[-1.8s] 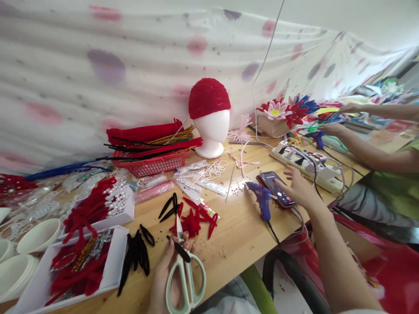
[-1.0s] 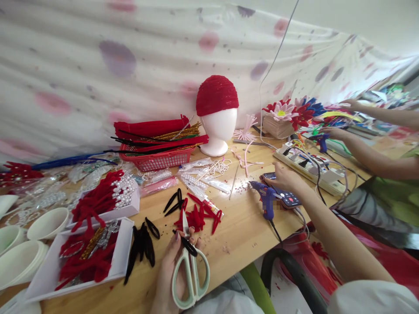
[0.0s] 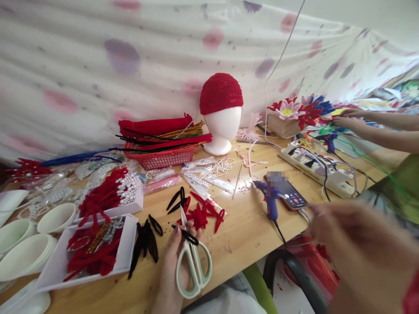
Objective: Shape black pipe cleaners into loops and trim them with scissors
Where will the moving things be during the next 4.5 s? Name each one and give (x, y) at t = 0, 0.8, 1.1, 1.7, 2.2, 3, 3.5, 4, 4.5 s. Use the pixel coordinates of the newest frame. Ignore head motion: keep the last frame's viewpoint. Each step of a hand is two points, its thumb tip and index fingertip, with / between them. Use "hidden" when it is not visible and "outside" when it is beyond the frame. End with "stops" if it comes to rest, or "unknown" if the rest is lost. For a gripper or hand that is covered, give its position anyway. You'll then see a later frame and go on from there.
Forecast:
white-handled scissors: (189, 251) (223, 229) (224, 233) (223, 235) (224, 231) (222, 237) (223, 242) (224, 241) (220, 238)
black pipe cleaner loop: (188, 236) (183, 231) (195, 237) (195, 242) (197, 235) (193, 234) (192, 235) (192, 234) (189, 231)
left hand: (182, 225)/(184, 229) (180, 224)/(179, 228) (192, 229)/(189, 227) (182, 226)/(188, 229) (185, 230)/(183, 222) (198, 229)/(190, 229) (195, 228)/(190, 229) (196, 228)/(192, 228) (194, 223)/(188, 229)
right hand: (300, 208)/(295, 205) (209, 250)/(213, 230) (202, 253)/(215, 227) (205, 257)/(216, 228) (206, 252)/(215, 226) (207, 244)/(219, 225) (210, 243)/(217, 228) stops

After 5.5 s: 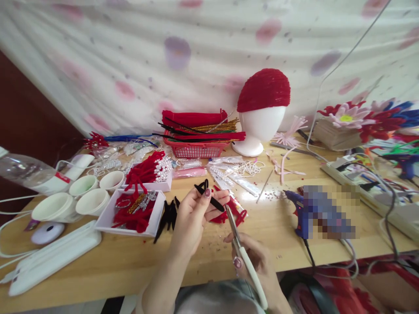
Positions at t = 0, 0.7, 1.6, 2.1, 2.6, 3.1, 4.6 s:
white-handled scissors: (242, 252) (244, 256) (243, 256) (246, 257) (250, 242) (248, 244) (258, 239)
black pipe cleaner loop: (211, 199) (212, 203) (210, 205) (208, 208) (208, 214) (201, 220) (227, 227)
left hand: (214, 188)/(211, 196) (213, 192)/(212, 199) (214, 193)/(212, 200) (212, 195)/(211, 200) (208, 197)/(207, 205) (201, 202)/(201, 212) (237, 225)/(233, 228)
right hand: (230, 258)/(225, 243) (229, 264)/(226, 252) (228, 268)/(227, 256) (242, 273)/(230, 259) (244, 245)/(235, 242) (244, 243)/(230, 243) (229, 245)/(239, 229)

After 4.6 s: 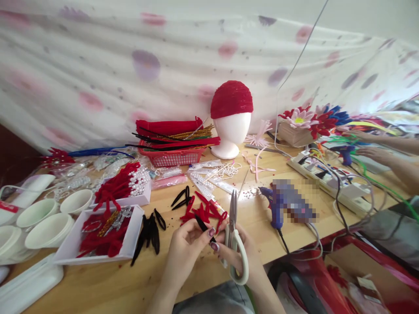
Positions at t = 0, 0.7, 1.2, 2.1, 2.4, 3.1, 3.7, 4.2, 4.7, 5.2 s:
white-handled scissors: (236, 237) (238, 254) (238, 264) (239, 264) (238, 263) (240, 261) (242, 259) stops
black pipe cleaner loop: (206, 231) (189, 214) (195, 218) (198, 219) (198, 217) (200, 216) stops
left hand: (215, 228)/(212, 231) (196, 212)/(194, 214) (204, 216)/(202, 222) (210, 216)/(207, 221) (209, 216)/(207, 219) (211, 215)/(210, 218) (208, 211)/(207, 212) (207, 212)/(207, 215) (209, 213)/(208, 216) (207, 211)/(205, 213)
right hand: (208, 249)/(219, 232) (223, 269)/(223, 256) (223, 289)/(228, 273) (224, 288)/(232, 276) (222, 283)/(232, 276) unknown

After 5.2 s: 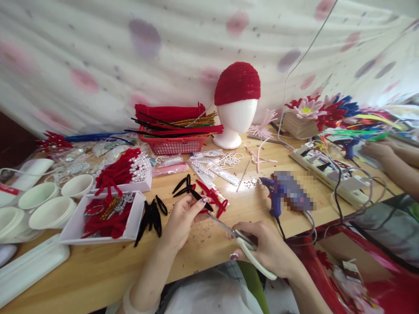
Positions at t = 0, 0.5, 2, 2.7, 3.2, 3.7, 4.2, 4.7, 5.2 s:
white-handled scissors: (242, 242) (242, 234) (236, 237) (233, 225) (241, 237) (240, 224) (237, 242) stops
black pipe cleaner loop: (202, 200) (195, 195) (197, 199) (190, 203) (197, 208) (200, 211) (195, 203) stops
left hand: (210, 198)/(207, 200) (201, 193)/(201, 194) (203, 196)/(204, 197) (194, 198)/(197, 196) (200, 204)/(207, 199) (204, 207)/(210, 202) (200, 201)/(202, 202) stops
right hand: (228, 255)/(234, 246) (225, 242)/(230, 238) (228, 249)/(223, 241) (228, 224)/(228, 215) (229, 246)/(223, 239) (231, 224)/(225, 230) (223, 257)/(222, 248) (230, 252)/(225, 255) (227, 252)/(223, 254)

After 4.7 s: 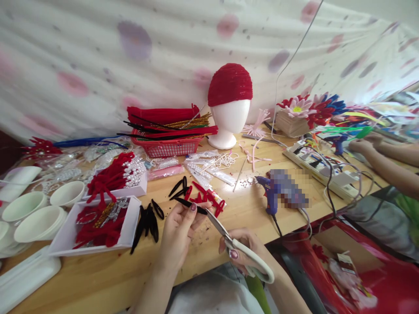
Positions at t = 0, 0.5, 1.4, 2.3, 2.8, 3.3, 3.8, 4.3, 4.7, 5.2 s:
white-handled scissors: (236, 245) (235, 244) (233, 238) (229, 246) (229, 250) (231, 247) (232, 246) (232, 250) (239, 236) (240, 228)
black pipe cleaner loop: (192, 206) (191, 206) (192, 207) (186, 205) (190, 207) (192, 209) (194, 209) (192, 206) (191, 211) (183, 206)
left hand: (199, 203)/(200, 205) (198, 203)/(199, 204) (197, 205)/(200, 203) (189, 202)/(190, 203) (196, 204)/(193, 203) (198, 207)/(196, 207) (201, 206)/(198, 207) (198, 204)/(196, 204) (195, 207)/(195, 197) (185, 201)/(186, 202)
right hand: (228, 253)/(224, 256) (225, 253)/(222, 256) (216, 245)/(218, 236) (215, 258)/(222, 250) (216, 261)/(226, 253) (218, 261)/(225, 256) (218, 260)/(224, 256) (219, 266)/(225, 256) (228, 245)/(229, 240) (227, 235)/(225, 234)

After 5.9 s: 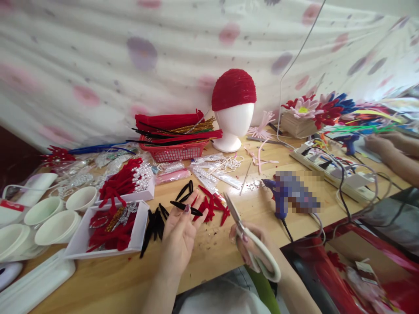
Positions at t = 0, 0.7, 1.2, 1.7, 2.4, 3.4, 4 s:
white-handled scissors: (246, 235) (237, 250) (235, 249) (236, 248) (239, 234) (207, 231) (207, 230)
black pipe cleaner loop: (187, 208) (194, 212) (193, 212) (194, 212) (202, 221) stops
left hand: (189, 205)/(190, 203) (199, 208)/(199, 208) (200, 209)/(197, 208) (203, 210)/(199, 210) (206, 215)/(205, 213) (212, 218)/(212, 206) (211, 217)/(211, 208)
right hand: (236, 233)/(231, 240) (220, 264)/(223, 253) (222, 256)/(231, 251) (223, 254)/(231, 251) (233, 236)/(233, 224) (211, 240)/(207, 229) (212, 241)/(208, 233)

